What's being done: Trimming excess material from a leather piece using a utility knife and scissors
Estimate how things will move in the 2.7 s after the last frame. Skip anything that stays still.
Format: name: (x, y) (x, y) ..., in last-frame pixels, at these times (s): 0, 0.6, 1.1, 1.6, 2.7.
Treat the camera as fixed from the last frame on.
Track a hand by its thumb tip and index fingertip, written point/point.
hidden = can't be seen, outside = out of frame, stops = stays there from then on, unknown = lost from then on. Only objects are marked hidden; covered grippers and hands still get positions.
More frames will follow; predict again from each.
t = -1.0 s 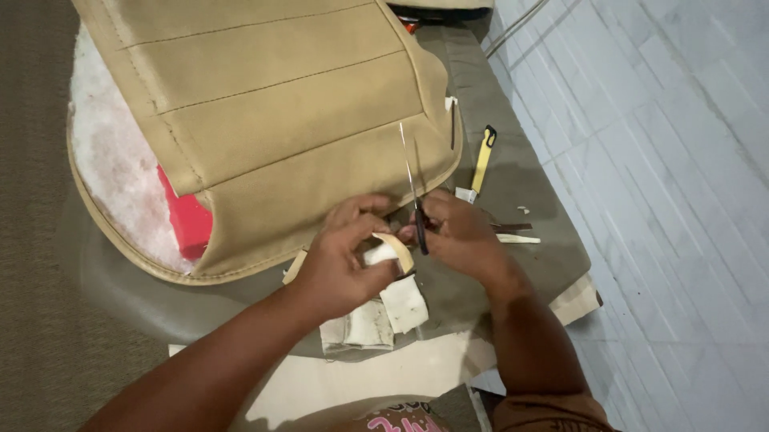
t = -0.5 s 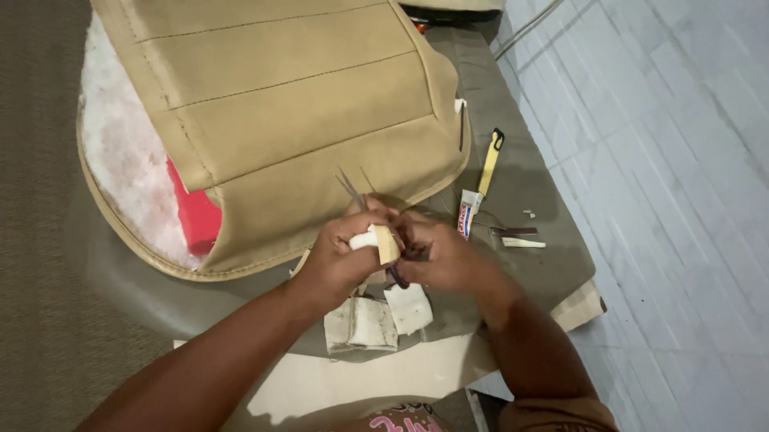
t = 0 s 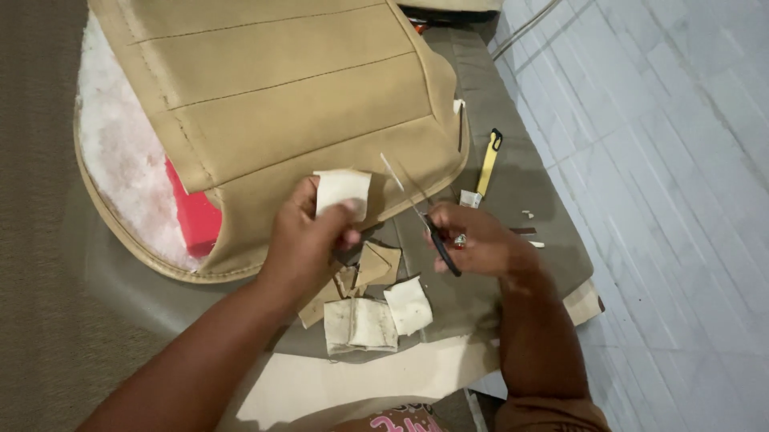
black-handled scissors: (425, 220) (413, 238) (401, 239) stops
tan leather scrap with white backing: (342, 193) (368, 205) (368, 212) (378, 229) (384, 252)
left hand: (362, 205)/(350, 195) (366, 221)/(369, 217) (364, 225)/(369, 223) (375, 242)/(378, 244) (390, 253)/(388, 266)
right hand: (429, 264)/(428, 238) (427, 285)/(429, 260) (413, 283)/(411, 264) (412, 286)/(412, 268) (417, 272)/(419, 273)

